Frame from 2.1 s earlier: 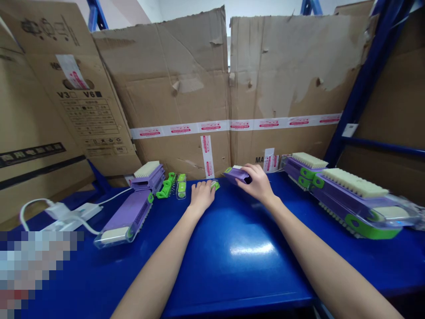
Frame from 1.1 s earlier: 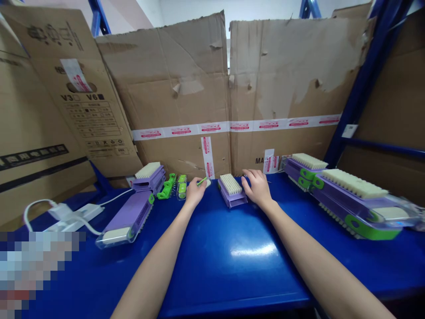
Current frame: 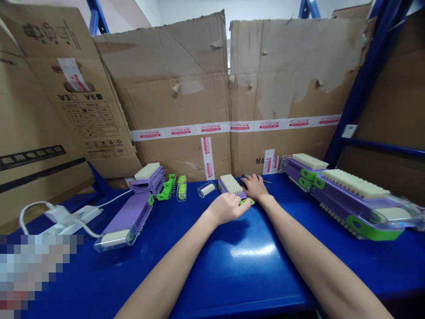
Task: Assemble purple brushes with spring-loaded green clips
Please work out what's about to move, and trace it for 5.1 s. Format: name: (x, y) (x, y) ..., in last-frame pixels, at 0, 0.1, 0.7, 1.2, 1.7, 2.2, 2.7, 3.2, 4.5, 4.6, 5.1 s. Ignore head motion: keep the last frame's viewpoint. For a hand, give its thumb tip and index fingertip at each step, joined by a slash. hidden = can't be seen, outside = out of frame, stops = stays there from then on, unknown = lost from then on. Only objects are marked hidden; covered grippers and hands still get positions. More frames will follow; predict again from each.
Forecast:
small purple brush with white bristles: (230, 186) (230, 186) (230, 186) (232, 177) stops
green plastic clip: (246, 202) (246, 203) (238, 198) (230, 192) (218, 183) (220, 185) (220, 192) stops
metal coil spring: hidden hidden (257, 163) (234, 173) (238, 179) (242, 185) (245, 190) (243, 186) stops
left hand: (242, 205)/(247, 202) (243, 206)/(246, 204) (239, 201)/(239, 201) (232, 193)/(238, 192) (219, 181)/(221, 183) (218, 186)/(218, 182) (223, 194)/(223, 190) (230, 185)/(229, 185) (229, 186)/(227, 186) (228, 186)/(227, 187) (225, 186)/(225, 189)
right hand: (241, 186)/(241, 180) (241, 185)/(241, 183) (256, 170)/(256, 167) (237, 177)/(236, 171) (226, 187)/(231, 185) (233, 182)/(224, 175) (238, 175)/(227, 180) (237, 181)/(230, 182) (228, 183)/(231, 182) (226, 187)/(231, 183) (225, 192)/(223, 185)

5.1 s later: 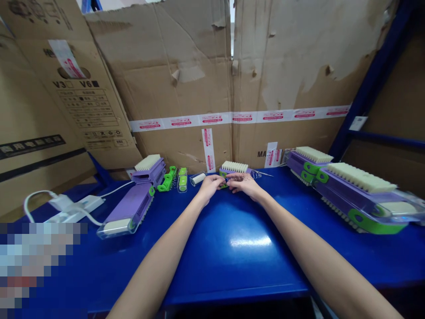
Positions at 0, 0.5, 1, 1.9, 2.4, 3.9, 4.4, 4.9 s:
metal coil spring: (244, 176) (242, 177) (240, 179) (239, 180) (237, 179) (235, 180) (233, 182) (229, 187)
left hand: (226, 179)/(226, 181) (220, 189)/(219, 188) (225, 179)/(221, 178) (228, 182)/(227, 175) (226, 185)/(228, 173) (225, 190)/(231, 179) (223, 191)/(232, 184) (226, 191)/(230, 185)
right hand: (226, 184)/(224, 177) (226, 184)/(228, 182) (226, 184)/(227, 186) (225, 182)/(225, 179) (225, 181)/(225, 180) (224, 187)/(223, 183) stops

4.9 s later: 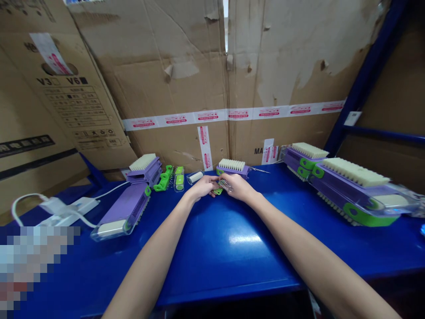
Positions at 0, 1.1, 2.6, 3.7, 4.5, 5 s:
right hand: (224, 186)/(218, 182) (222, 192)/(223, 186) stops

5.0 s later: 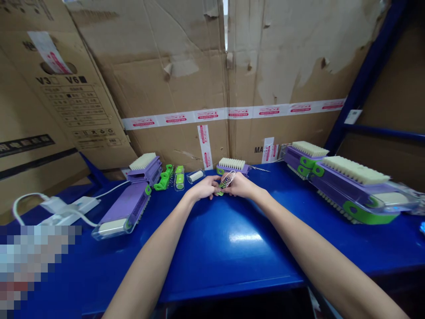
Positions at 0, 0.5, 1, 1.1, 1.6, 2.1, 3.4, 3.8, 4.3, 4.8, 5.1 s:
green plastic clip: (220, 191) (220, 192) (220, 190) (220, 190) (219, 190) (218, 189) (220, 190) (222, 189) (223, 188) (219, 189) (220, 177)
metal coil spring: (227, 180) (224, 180) (225, 179) (226, 179) (225, 179) (225, 179) (227, 176) (231, 173) (233, 173) stops
left hand: (223, 192)/(227, 183) (223, 194)/(227, 186) (224, 193)/(226, 184) (224, 193)/(226, 183) (224, 191)/(226, 183) (222, 189)/(225, 185) (226, 191)/(227, 185) (226, 192)/(227, 183) (226, 187)/(227, 186) (227, 186)/(228, 180) (222, 175)/(225, 175)
right hand: (221, 191)/(222, 187) (221, 192)/(223, 190) (219, 191)/(222, 186) (218, 191)/(222, 186) (218, 190)/(221, 184) (217, 189)/(219, 183) (221, 192)/(220, 185) (222, 190)/(223, 185) (222, 186)/(222, 183) (222, 182)/(220, 178) (223, 181)/(222, 177)

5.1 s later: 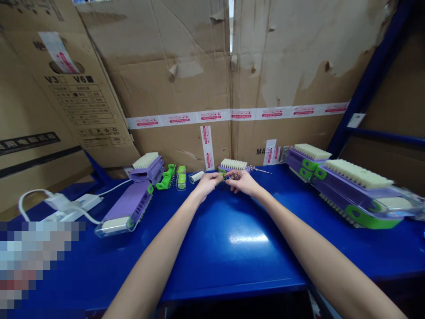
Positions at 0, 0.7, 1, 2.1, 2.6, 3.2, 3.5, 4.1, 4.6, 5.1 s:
green plastic clip: (222, 178) (223, 184) (222, 184) (224, 181) (224, 185) (224, 187) stops
metal coil spring: (236, 175) (238, 176) (236, 177) (236, 178) (236, 179) (233, 180) (231, 180) (226, 186) (221, 184) (225, 181)
left hand: (224, 176)/(227, 176) (225, 177)/(225, 178) (226, 178)/(224, 178) (222, 185)/(225, 174) (223, 187)/(227, 176) (223, 190)/(228, 178) (224, 192)/(230, 179) (220, 190)/(230, 180) (221, 187)/(228, 180) (221, 190)/(226, 179)

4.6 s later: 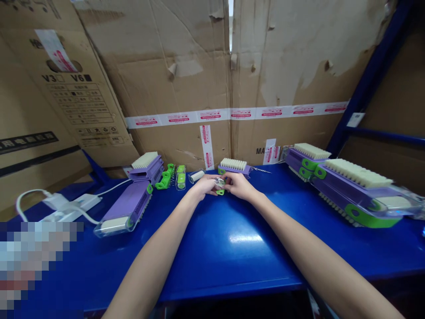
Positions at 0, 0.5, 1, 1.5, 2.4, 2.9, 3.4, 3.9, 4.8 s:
green plastic clip: (220, 191) (221, 188) (219, 180) (219, 178) (220, 178) (221, 177) (223, 174) (222, 183) (223, 180)
metal coil spring: (220, 183) (225, 180) (228, 177) (232, 174) (238, 172) (239, 172) (240, 170) (234, 173) (233, 172)
left hand: (220, 186)/(227, 180) (220, 190)/(226, 179) (224, 185)/(220, 174) (229, 184)/(220, 174) (229, 184)/(226, 172) (229, 182)/(227, 173) (227, 174)/(223, 168) (225, 173)/(225, 177) (228, 184)/(229, 172)
right hand: (223, 187)/(221, 184) (225, 188)/(219, 181) (220, 184)/(219, 175) (224, 180)/(223, 176) (225, 177)/(226, 175) (224, 175)/(227, 174) (225, 172)/(227, 170) (224, 181)/(223, 174) (222, 178)/(225, 173)

